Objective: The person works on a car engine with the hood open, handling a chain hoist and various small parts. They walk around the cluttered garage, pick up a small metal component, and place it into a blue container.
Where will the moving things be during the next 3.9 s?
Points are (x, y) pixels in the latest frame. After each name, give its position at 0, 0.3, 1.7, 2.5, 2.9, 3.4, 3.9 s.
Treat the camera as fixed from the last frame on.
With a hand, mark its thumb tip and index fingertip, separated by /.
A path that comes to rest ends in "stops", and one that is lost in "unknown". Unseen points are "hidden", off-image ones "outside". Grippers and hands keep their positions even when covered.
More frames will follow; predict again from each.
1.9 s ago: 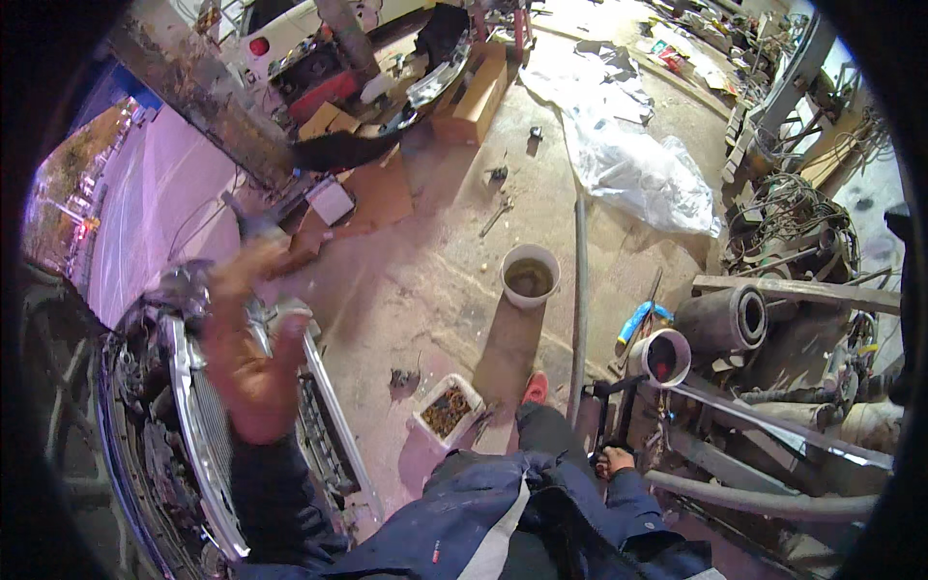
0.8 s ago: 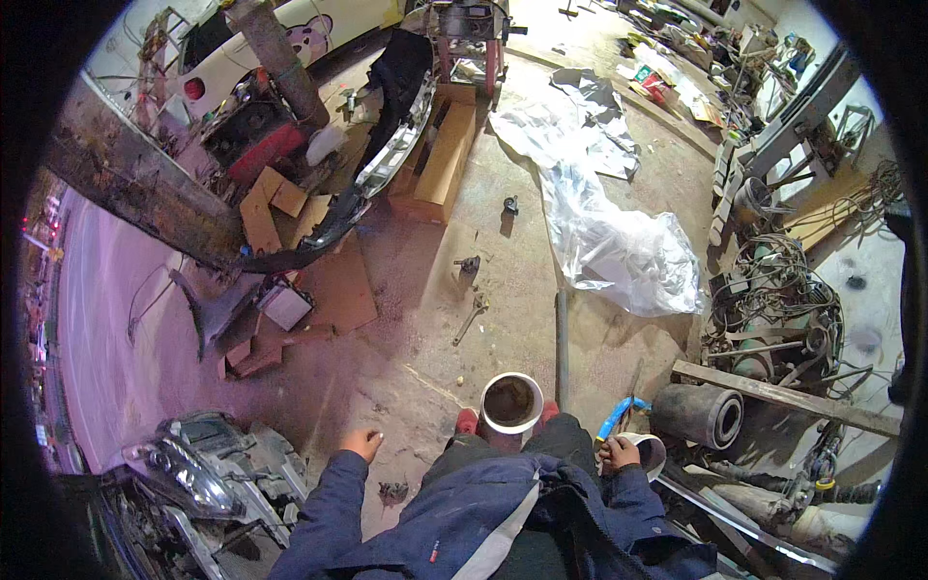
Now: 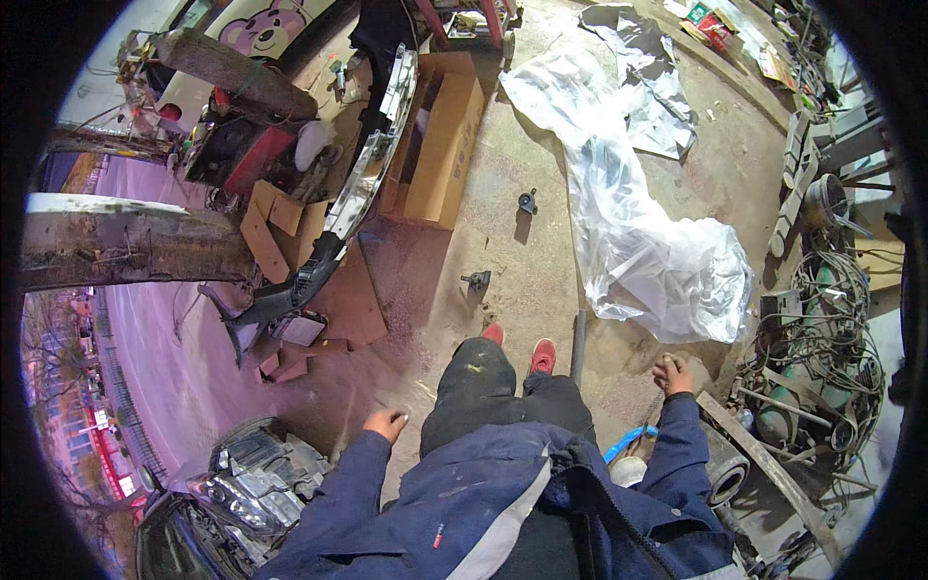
left hand: (408, 418)/(403, 415) (420, 346)/(417, 343) (567, 76)/(558, 81) (687, 8)/(681, 10) (675, 16)/(667, 17) (712, 21)/(705, 21) (749, 3)/(744, 4)
right hand: (665, 357)/(662, 355) (649, 380)/(645, 382) (752, 182)/(746, 188) (764, 152)/(759, 159) (785, 139)/(782, 143) (816, 109)/(813, 111) (825, 88)/(824, 91)

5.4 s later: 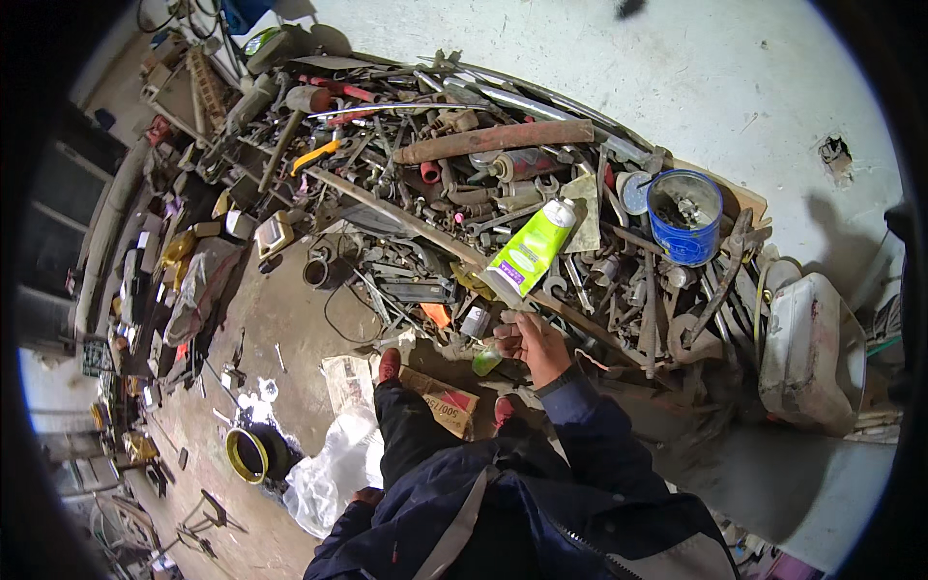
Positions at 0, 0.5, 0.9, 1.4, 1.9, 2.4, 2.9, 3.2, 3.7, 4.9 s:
yellow-handled knife: (316, 155) (316, 155) (316, 155) (316, 155) (316, 155) (316, 155) (316, 155) (316, 155) (316, 155) (364, 136)
small silver wrench: (576, 280) (576, 280) (576, 280) (580, 302) (552, 278) hidden hidden hidden hidden hidden
left hand: (382, 490)/(382, 491) (291, 385)/(291, 391) (312, 366)/(312, 369) (339, 367)/(338, 366) (402, 324)/(407, 311) (350, 358)/(350, 352) (316, 314)/(317, 311) (309, 267)/(312, 264) (309, 265)/(315, 258) (302, 168)/(298, 147)
right hand: (520, 315)/(504, 317) (595, 319)/(601, 317) (583, 306)/(594, 302) (589, 338)/(607, 337) (544, 316)/(562, 314) (612, 305)/(621, 300) (518, 270)/(524, 261) (399, 231)/(400, 219) (353, 185)/(353, 154) (357, 135)/(362, 125)

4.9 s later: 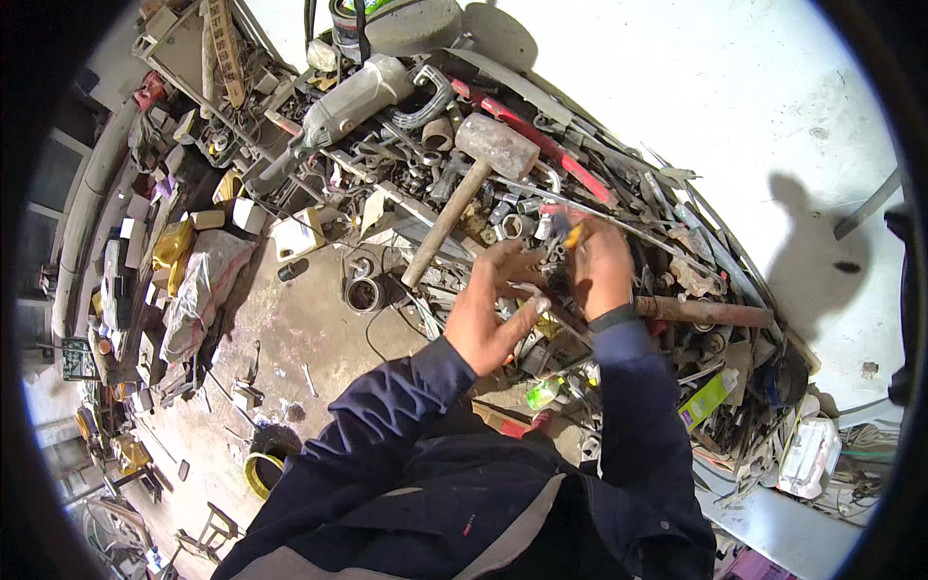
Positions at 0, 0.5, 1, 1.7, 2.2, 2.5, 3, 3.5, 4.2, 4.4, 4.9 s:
yellow-handled knife: (571, 236) (641, 206) stops
small metal bolt: hidden (509, 356) (468, 363) (456, 364) (454, 371) (455, 371) (454, 373) (461, 364) (564, 408) stops
left hand: (533, 302)/(514, 254) (501, 363)/(508, 348) (468, 370)/(467, 359) (455, 370)/(455, 360) (449, 375)/(448, 365) (454, 376)/(452, 371) (451, 380)/(447, 371) (453, 369)/(454, 360) (503, 271)/(508, 252) (505, 267)/(506, 250) (475, 271)/(477, 250)
right hand: (571, 239)/(576, 224) (568, 272)/(565, 260) (541, 268)/(542, 263) (542, 264)/(529, 254) (539, 273)/(545, 262) (546, 243)/(554, 235) (546, 265)/(549, 258) (574, 311)/(576, 301) (567, 409)/(566, 405) stops

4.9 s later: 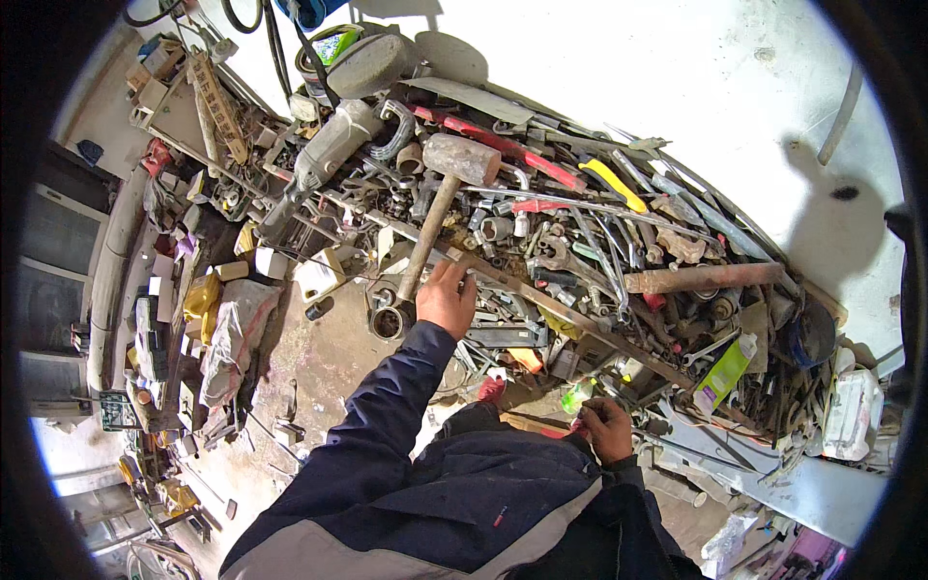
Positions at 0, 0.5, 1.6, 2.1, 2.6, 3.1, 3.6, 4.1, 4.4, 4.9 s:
blue tin can of small metal parts: (809, 336) (809, 336) (809, 336) (809, 336) (809, 336) (804, 334) (803, 350) stops
left hand: (469, 279)/(467, 259) (495, 282)/(488, 243) (758, 397)/(765, 389) (862, 364)/(870, 346) (768, 374)/(794, 344) (763, 382)/(791, 359) (768, 376)/(788, 347) (790, 360)/(795, 335) (798, 342)/(802, 324) (802, 334)/(807, 318)
right hand: (585, 410)/(585, 406) (582, 421)/(583, 417) (674, 488)/(669, 483) (689, 537)/(688, 532) (722, 501)/(719, 499) (827, 353)/(825, 347) (818, 364)/(826, 355) (801, 389)/(811, 381) (797, 395)/(804, 382) (830, 375)/(835, 360)

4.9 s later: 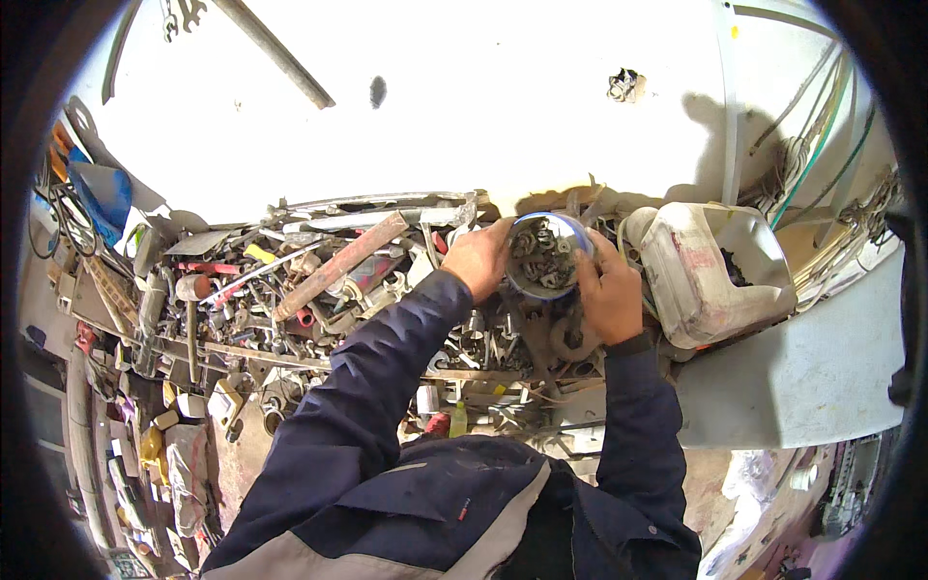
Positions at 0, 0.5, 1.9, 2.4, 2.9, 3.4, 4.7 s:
blue tin can of small metal parts: (547, 255) (556, 262) (562, 260) (564, 260) (559, 259) (559, 257) (573, 259)
left hand: (506, 243)/(511, 223) (520, 267)/(512, 239) (519, 257)/(518, 229) (525, 277)/(519, 247) (510, 261)/(518, 221) (536, 311)/(550, 279) (560, 303)/(576, 284)
right hand: (581, 254)/(590, 233) (584, 282)/(596, 260) (596, 274)/(611, 244) (589, 284)/(596, 260) (574, 303)/(598, 265) (575, 299)/(596, 262) (595, 317)/(605, 290)

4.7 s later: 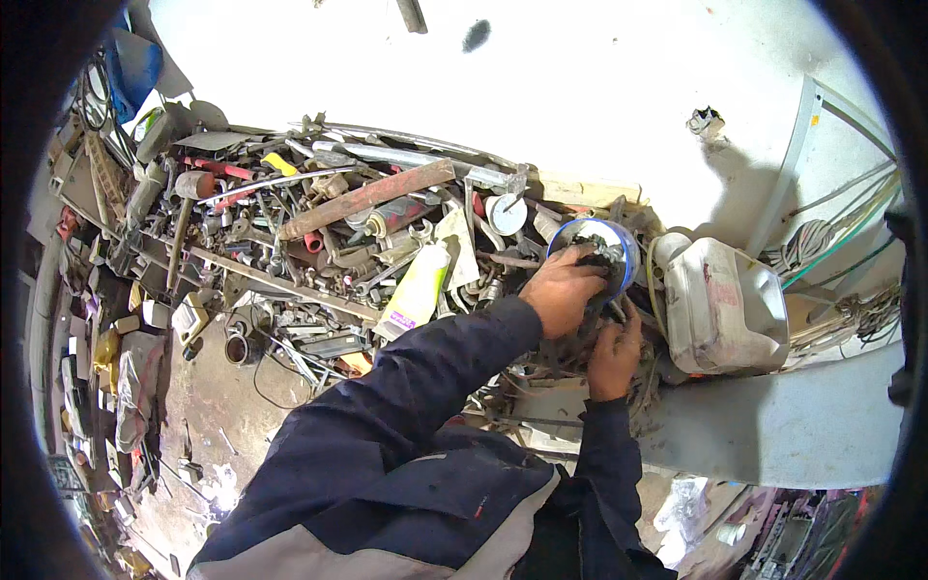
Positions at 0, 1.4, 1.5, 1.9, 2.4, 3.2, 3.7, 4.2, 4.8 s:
blue tin can of small metal parts: (596, 260) (591, 270) (592, 271) (596, 275) (593, 272) (596, 271) (593, 276) (593, 277) (548, 200)
left hand: (582, 297)/(601, 283) (574, 320)/(593, 289) (558, 310)/(567, 277) (559, 276)/(557, 255) (555, 257)/(554, 246) (572, 310)/(590, 293) (521, 305)/(531, 291) (558, 276)/(565, 275) (528, 208)/(521, 188)
right hand: (611, 320)/(625, 298) (606, 298)/(632, 281) (606, 300)/(629, 284) (593, 308)/(617, 299) (600, 298)/(634, 288) (600, 300)/(636, 288) (595, 305)/(633, 292) (593, 308)/(631, 294) (596, 398)/(590, 391)

